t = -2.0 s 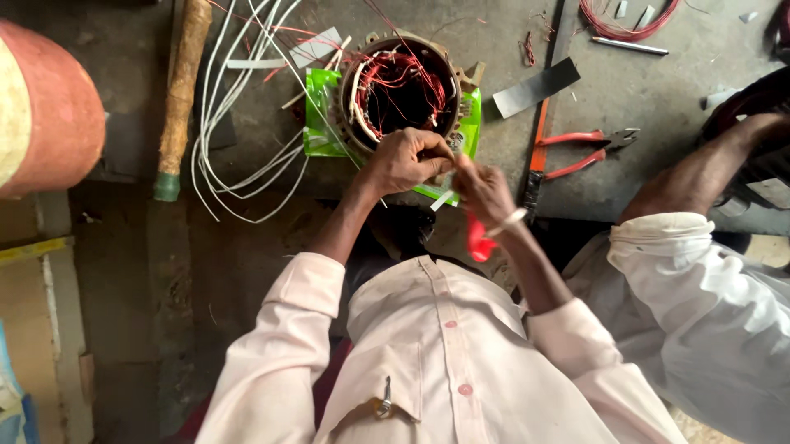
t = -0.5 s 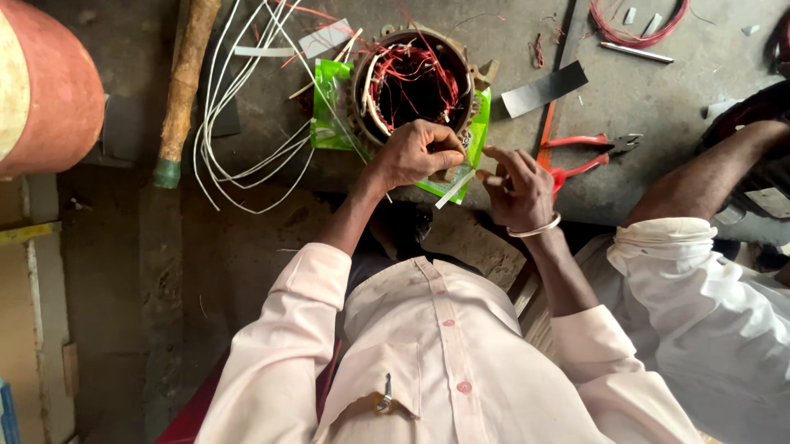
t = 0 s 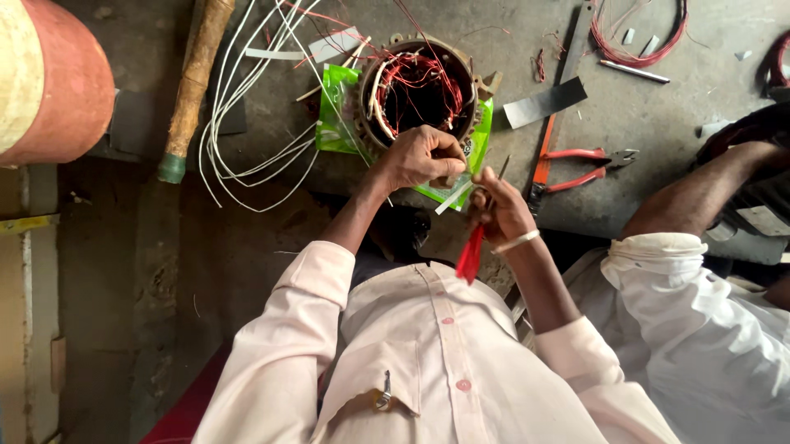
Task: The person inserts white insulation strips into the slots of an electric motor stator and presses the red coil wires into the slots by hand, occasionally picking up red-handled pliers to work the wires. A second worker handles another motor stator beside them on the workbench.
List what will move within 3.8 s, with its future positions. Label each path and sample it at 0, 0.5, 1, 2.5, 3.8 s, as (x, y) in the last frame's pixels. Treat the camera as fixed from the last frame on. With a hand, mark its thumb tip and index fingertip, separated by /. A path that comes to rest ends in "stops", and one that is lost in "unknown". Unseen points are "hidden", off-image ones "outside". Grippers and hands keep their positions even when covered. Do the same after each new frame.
red-handled scissors: (478, 234) (480, 243) (570, 177) (462, 250) (529, 168)
left hand: (459, 169)/(461, 166) (459, 172)/(459, 171) (459, 173)/(460, 172) (449, 167)/(449, 168) (442, 176)/(446, 174)
right hand: (490, 173)/(477, 184) (490, 179)/(483, 203) (486, 196)/(510, 191) (482, 195)/(486, 169) (454, 193)/(470, 174)

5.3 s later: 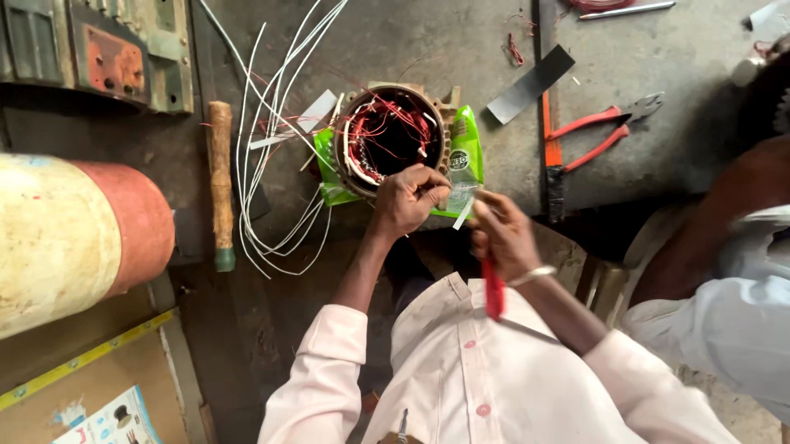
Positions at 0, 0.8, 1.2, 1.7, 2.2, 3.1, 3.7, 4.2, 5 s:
red-handled scissors: (491, 274) (532, 182) (558, 124) (518, 245) (539, 168) (497, 236) (531, 217) (549, 171) (527, 124)
right hand: (484, 204)/(480, 189) (473, 205)/(486, 192) (482, 209)/(490, 194) (444, 251)/(444, 221) (456, 200)/(444, 172) (457, 173)/(457, 179) (456, 192)/(468, 202) (476, 205)/(498, 197) (456, 214)/(469, 187)

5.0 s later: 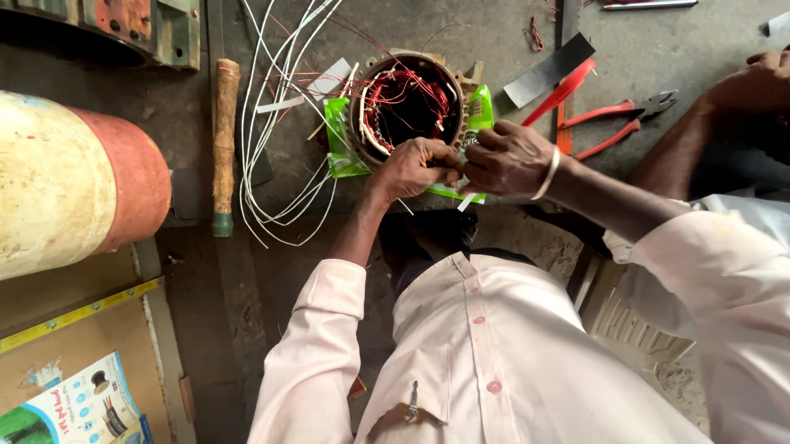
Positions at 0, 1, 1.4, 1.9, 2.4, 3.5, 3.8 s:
red-handled scissors: (544, 107) (505, 254) (520, 192) (547, 124) (569, 117) (558, 155) (504, 212)
right hand: (464, 194)/(480, 168) (498, 168)/(493, 199) (464, 180)/(471, 185) (467, 194)/(490, 173) (490, 192)/(515, 171) (481, 179)/(481, 160) (484, 149)/(488, 162)

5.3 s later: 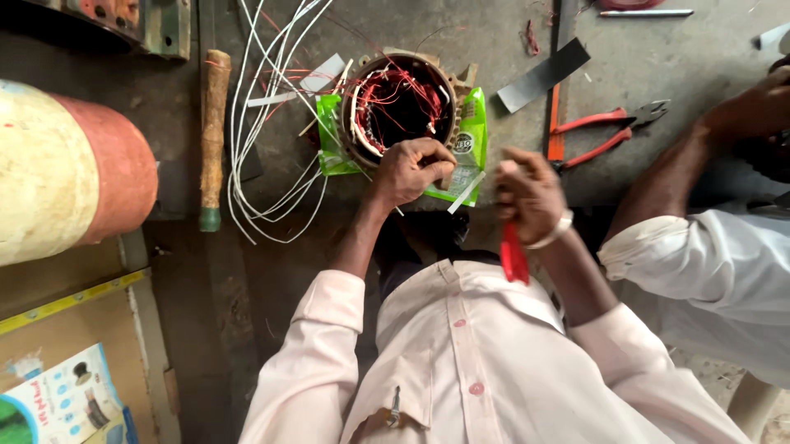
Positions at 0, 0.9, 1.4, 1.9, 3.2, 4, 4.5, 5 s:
red-handled scissors: (510, 234) (508, 244) (502, 239) (563, 148) (475, 254) (515, 228) (556, 111) (532, 98)
right hand: (503, 168)/(503, 152) (508, 171)/(505, 174) (487, 172)/(479, 174) (480, 186)/(493, 171) (478, 194)/(478, 172) (499, 168)/(496, 164) (474, 192)/(476, 157) (459, 186)/(467, 162)

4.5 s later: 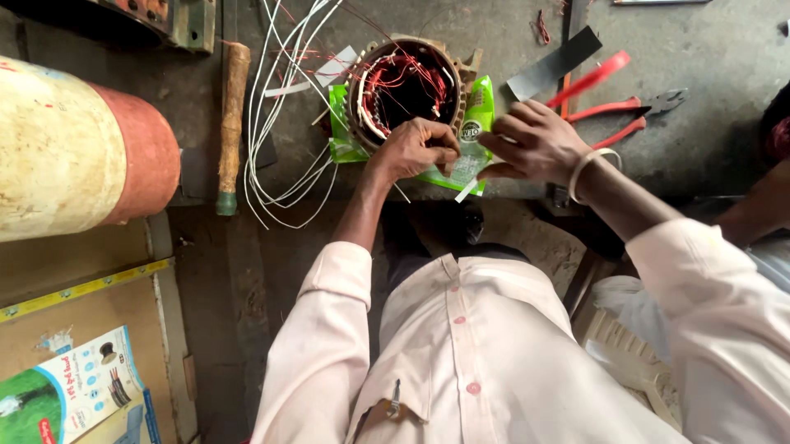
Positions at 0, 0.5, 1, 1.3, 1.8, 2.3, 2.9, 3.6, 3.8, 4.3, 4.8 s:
red-handled scissors: (563, 96) (539, 84) (487, 238) (489, 239) (509, 274) (513, 270) (548, 162) (630, 136) (566, 158) (564, 130) (543, 201)
left hand: (453, 158)/(456, 157) (450, 157)/(453, 154) (451, 148)/(451, 144) (455, 155)/(453, 152) (466, 169)/(460, 164) (471, 171)/(467, 168) (475, 171)/(477, 162) (468, 142)/(471, 142) (468, 136)/(472, 134) (472, 137)/(477, 133) (471, 135)/(480, 129)
right hand: (480, 179)/(482, 143) (465, 174)/(474, 149) (466, 177)/(459, 152) (474, 170)/(464, 157) (518, 198)/(516, 189) (533, 189)/(519, 193) (469, 186)/(481, 163) (524, 157)/(544, 144) (476, 171)/(497, 131) (481, 145)/(471, 129) (542, 130)/(532, 135)

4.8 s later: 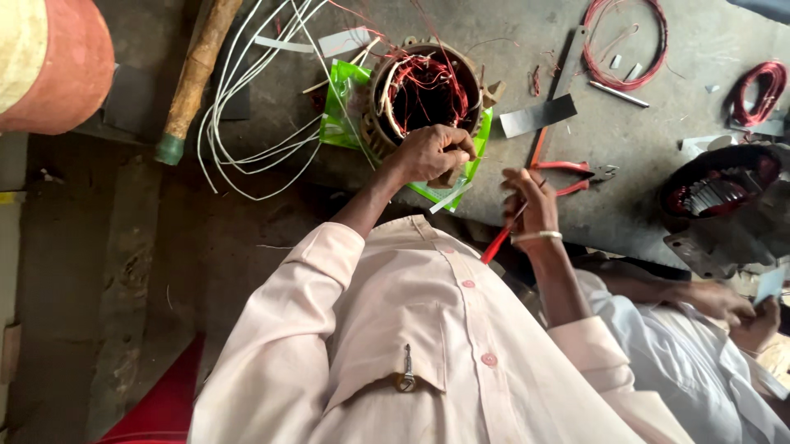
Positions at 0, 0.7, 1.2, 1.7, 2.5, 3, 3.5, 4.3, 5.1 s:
red-handled scissors: (504, 233) (569, 177) (563, 111) (597, 169) (504, 244) (510, 219) (518, 215) (533, 208) (614, 99)
left hand: (465, 159)/(471, 156) (465, 164)/(474, 164) (463, 167)/(472, 168) (468, 168)/(475, 164) (469, 99)/(475, 86) (485, 119)/(487, 113) (491, 144)/(492, 128) (494, 154)/(500, 152) (502, 157)/(510, 159)
right hand: (519, 172)/(507, 174) (490, 191)/(506, 157) (494, 189)/(510, 176) (499, 197)/(532, 184) (537, 210)/(522, 208) (516, 164)/(507, 169) (479, 140)/(494, 154) (535, 171)/(530, 183) (530, 177)/(550, 158)

